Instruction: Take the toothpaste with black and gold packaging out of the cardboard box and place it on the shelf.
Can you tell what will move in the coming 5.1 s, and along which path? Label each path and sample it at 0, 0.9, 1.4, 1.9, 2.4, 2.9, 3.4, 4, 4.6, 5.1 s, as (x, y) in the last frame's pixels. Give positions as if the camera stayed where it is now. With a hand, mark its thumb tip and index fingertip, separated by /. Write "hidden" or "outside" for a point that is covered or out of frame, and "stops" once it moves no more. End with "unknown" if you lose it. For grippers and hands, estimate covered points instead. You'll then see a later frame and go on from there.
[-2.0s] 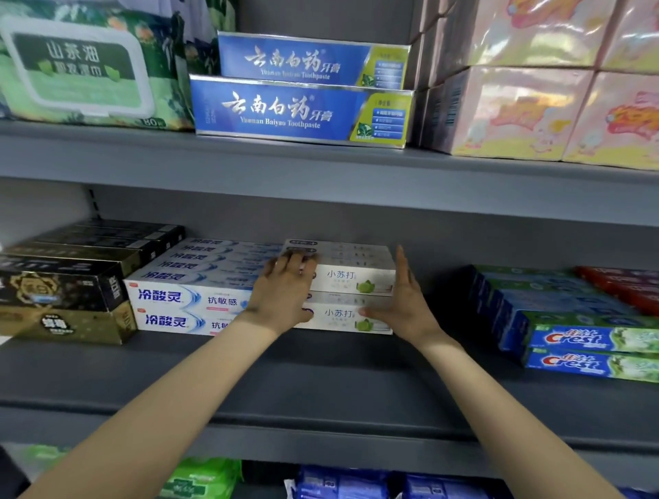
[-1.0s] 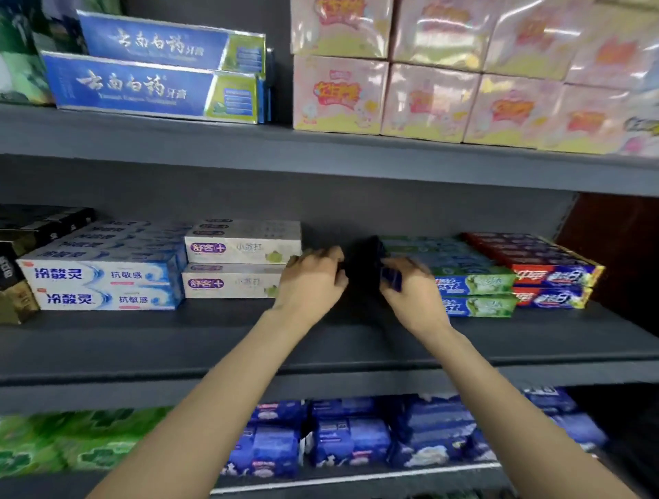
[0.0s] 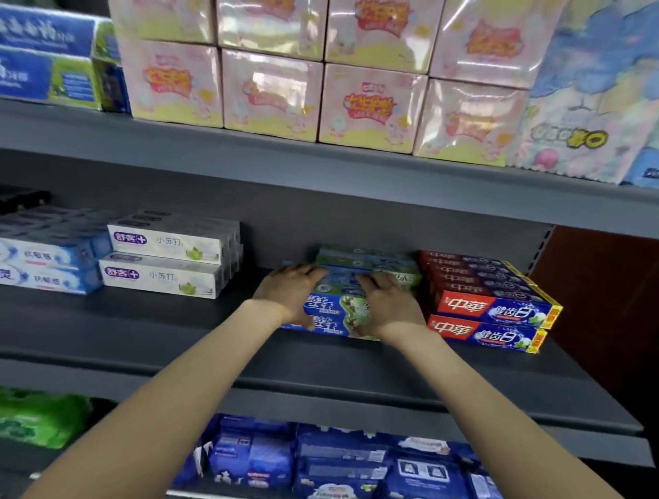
stack of blue-green Crest toothpaste boxes: (338, 298) (337, 299) (334, 299) (336, 299) (327, 297) (288, 293) (282, 290) (281, 288) (280, 286) (274, 285)
left hand: (317, 324)/(329, 264) (323, 275)/(318, 257) (353, 274)/(345, 256) (339, 272)/(331, 255) (328, 270)/(320, 253) (285, 258)/(280, 257) (265, 260)/(256, 244) (218, 257)/(220, 256) (231, 268)/(225, 254) (225, 290)/(206, 260)
right hand: (350, 327)/(357, 270) (373, 261)/(375, 253) (384, 264)/(394, 256) (371, 265)/(384, 264) (355, 263)/(358, 264) (327, 253)/(322, 264) (338, 255)/(311, 271) (340, 261)/(318, 270) (328, 260)/(306, 270) (284, 305)/(315, 272)

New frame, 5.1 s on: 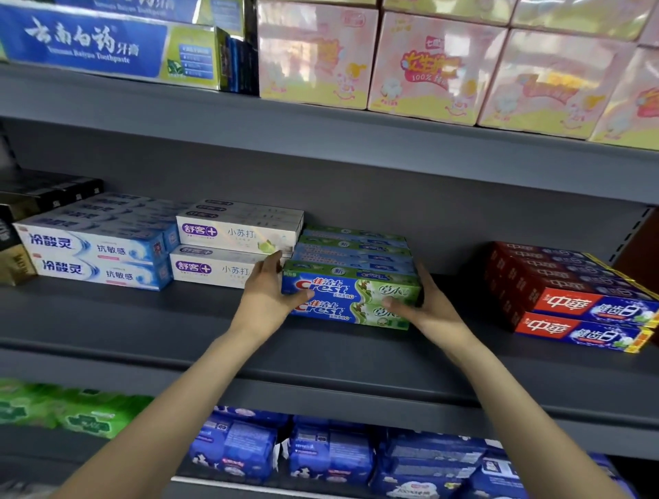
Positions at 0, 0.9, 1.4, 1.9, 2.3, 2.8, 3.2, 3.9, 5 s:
stack of blue-green Crest toothpaste boxes: (351, 280) (351, 278) (352, 281) (357, 281) (336, 276) stops
stack of red-blue Zhonghua toothpaste boxes: (571, 298) (571, 298) (571, 298) (571, 298) (571, 298) (552, 295) (543, 294) (533, 292) (451, 282)
left hand: (312, 287)/(285, 255) (323, 297)/(324, 244) (326, 297)/(337, 242) (350, 254)/(344, 253) (456, 264)/(455, 261) (591, 328)/(582, 260) (570, 324)/(568, 266) (566, 322)/(562, 264) (464, 301)/(463, 248)
right hand: (377, 303)/(399, 266) (373, 309)/(388, 250) (361, 303)/(365, 254) (359, 296)/(372, 249) (487, 291)/(483, 272) (641, 293)/(657, 283) (635, 280)/(600, 283) (608, 273)/(588, 289) (526, 255)/(499, 272)

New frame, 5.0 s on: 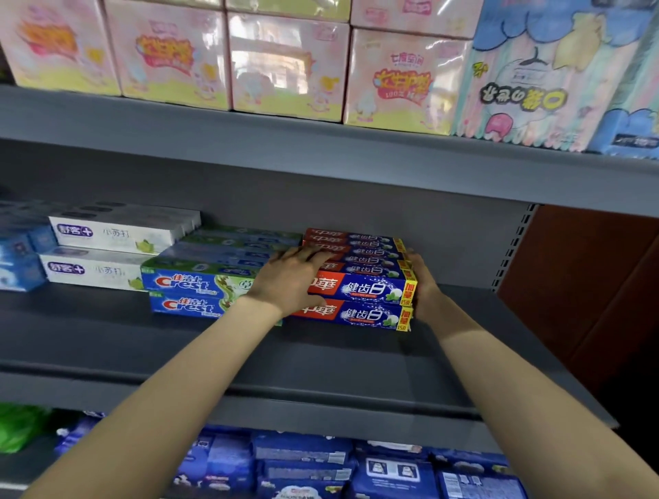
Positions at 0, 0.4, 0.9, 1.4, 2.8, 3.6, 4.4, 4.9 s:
left hand: (329, 296)/(333, 242) (299, 297)/(276, 238) (308, 297)/(291, 239) (325, 295)/(318, 249) (322, 302)/(310, 239) (322, 301)/(320, 240) (329, 303)/(313, 233) (325, 302)/(319, 241)
right hand: (409, 249)/(385, 267) (412, 249)/(398, 261) (405, 246)/(389, 267) (369, 290)/(379, 254) (383, 323)/(385, 299) (380, 325)/(381, 293) (368, 300)/(396, 249) (363, 305)/(380, 250)

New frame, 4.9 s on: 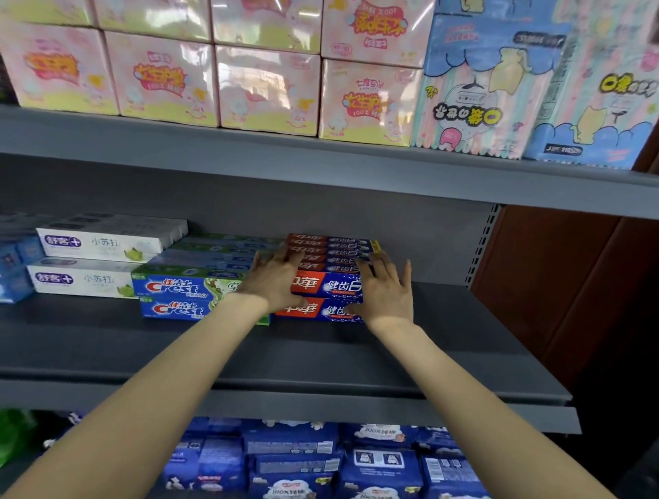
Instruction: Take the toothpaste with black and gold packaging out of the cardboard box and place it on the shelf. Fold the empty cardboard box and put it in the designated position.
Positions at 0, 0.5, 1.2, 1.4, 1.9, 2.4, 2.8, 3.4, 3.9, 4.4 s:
left hand: (309, 301)/(303, 244) (261, 300)/(261, 253) (200, 288)/(214, 268) (99, 392)/(114, 377) unknown
right hand: (346, 303)/(359, 251) (285, 305)/(289, 253) (243, 322)/(245, 295) (149, 415)/(149, 379) unknown

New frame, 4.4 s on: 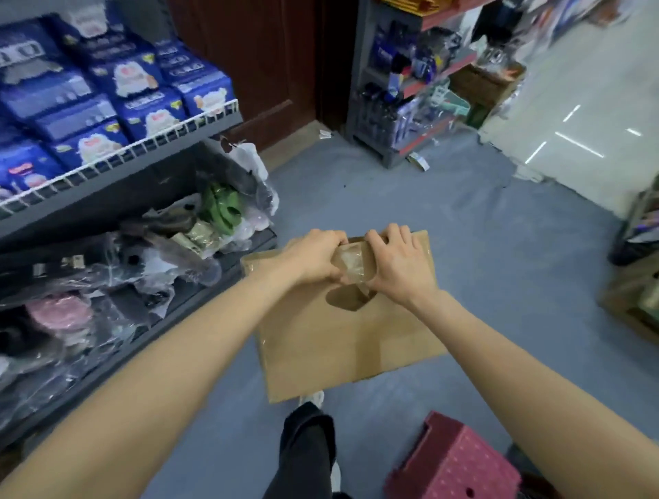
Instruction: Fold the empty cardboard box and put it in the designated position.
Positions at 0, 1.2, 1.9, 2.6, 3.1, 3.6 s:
empty brown cardboard box: (345, 314) outside outside outside outside outside
left hand: (350, 277)/(347, 252) outside outside outside outside outside
right hand: (354, 278)/(373, 246) outside outside outside outside outside

